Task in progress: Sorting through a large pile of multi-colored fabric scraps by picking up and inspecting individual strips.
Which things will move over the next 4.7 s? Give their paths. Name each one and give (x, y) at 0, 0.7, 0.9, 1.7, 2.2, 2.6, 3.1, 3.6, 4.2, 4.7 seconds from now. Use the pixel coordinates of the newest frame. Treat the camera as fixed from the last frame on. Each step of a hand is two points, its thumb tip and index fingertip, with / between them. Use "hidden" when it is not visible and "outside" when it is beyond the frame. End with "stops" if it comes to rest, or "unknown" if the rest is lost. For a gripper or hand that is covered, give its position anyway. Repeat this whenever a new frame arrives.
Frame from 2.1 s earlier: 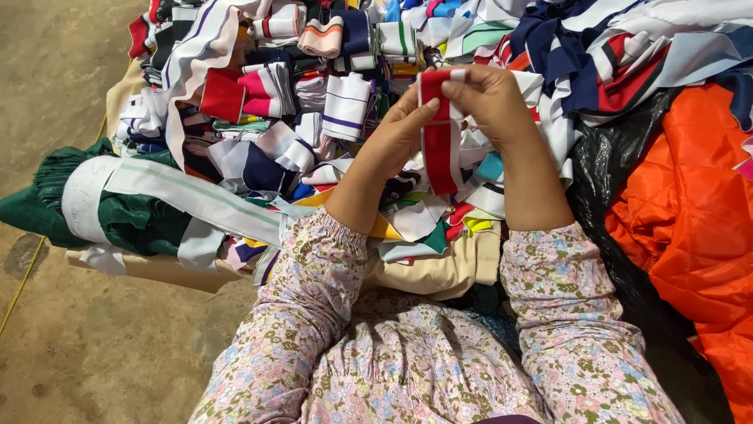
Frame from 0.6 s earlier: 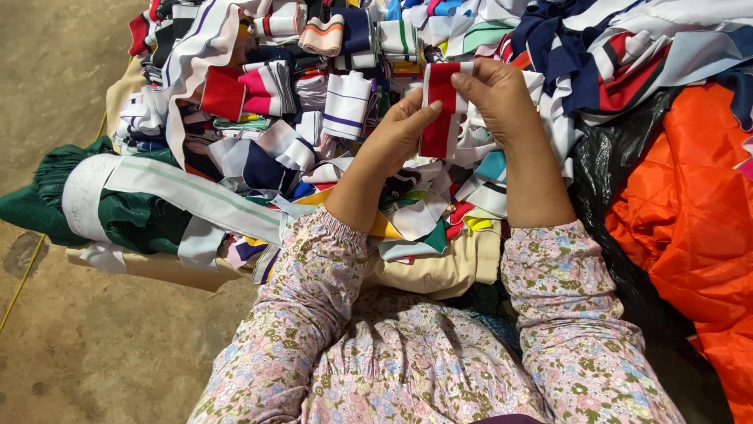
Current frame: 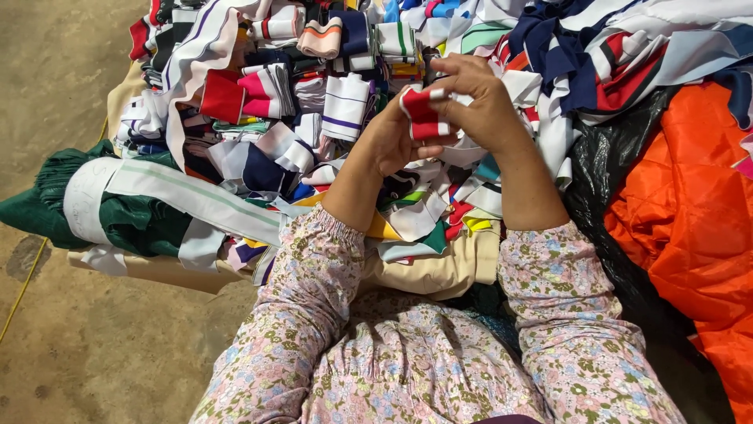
red and white fabric strip: (426, 114) (421, 94) (422, 86) hidden hidden hidden (406, 101) stops
dark green lettered strip with red and white stripes: hidden hidden hidden hidden (445, 114) (446, 117) (486, 75) (465, 97) (435, 107) (424, 63)
left hand: (410, 87)/(443, 106) (423, 100)/(402, 54) (400, 87)/(367, 48) (431, 105)/(414, 65) (433, 111)/(416, 72) (433, 113)/(415, 71) (435, 114)/(419, 70) (455, 125)/(465, 101) (424, 101)/(434, 96) (345, 70)/(365, 41)
right hand: (430, 102)/(426, 85) (425, 92)/(422, 82) (426, 80)/(427, 70) (431, 98)/(432, 82) (447, 120)/(447, 102) (444, 116)/(454, 97) (504, 47)/(501, 47) (478, 64)/(465, 70) (454, 94)/(431, 57) (497, 68)/(496, 48)

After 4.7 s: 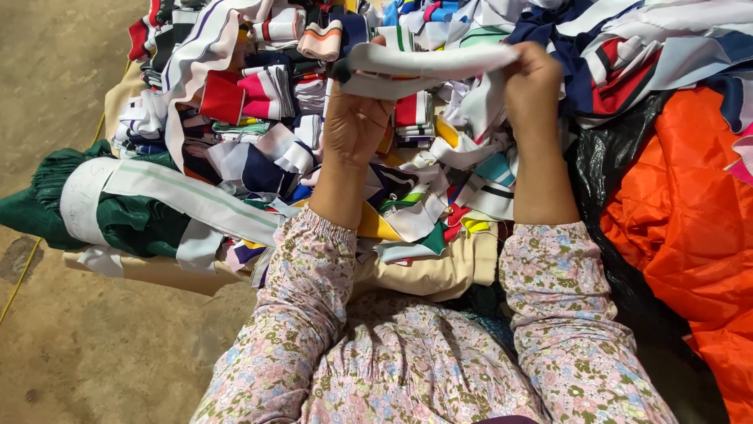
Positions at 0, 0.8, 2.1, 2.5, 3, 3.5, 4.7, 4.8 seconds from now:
dark green lettered strip with red and white stripes: (424, 67) (423, 132) (457, 115) (413, 126) (424, 130) (467, 117) (399, 107) (407, 106)
left hand: (346, 73)/(366, 44) (426, 100)/(433, 90) (437, 123)/(439, 140) (390, 81)/(405, 79) (410, 93)/(426, 97) (445, 142)/(447, 153) (361, 69)/(376, 61) (373, 79)/(391, 71)
right hand: (496, 73)/(494, 53) (436, 115)/(420, 105) (494, 54)/(494, 41) (431, 105)/(427, 69) (451, 81)/(451, 61) (490, 56)/(491, 44) (458, 91)/(421, 103) (454, 94)/(429, 84)

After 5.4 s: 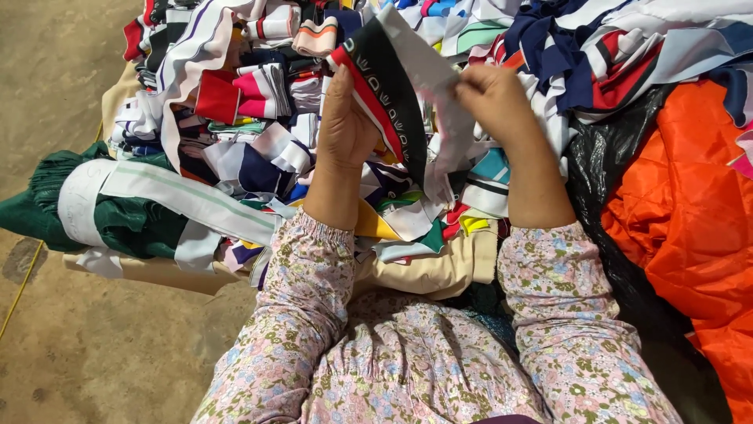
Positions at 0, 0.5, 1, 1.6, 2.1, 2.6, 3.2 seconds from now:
dark green lettered strip with red and white stripes: (398, 104) (430, 120) (438, 120) (428, 163) (415, 157) (436, 124) (484, 100)
left hand: (346, 70)/(367, 53) (426, 122)/(444, 105) (424, 121)/(444, 102) (435, 138)/(452, 93) (429, 120)/(427, 56) (430, 117)/(433, 64) (421, 148)/(431, 150)
right hand: (459, 91)/(443, 86) (475, 56)/(438, 117) (472, 55)/(446, 70) (497, 39)/(482, 67) (425, 146)/(407, 129) (451, 81)/(452, 76) (579, 25)/(582, 21)

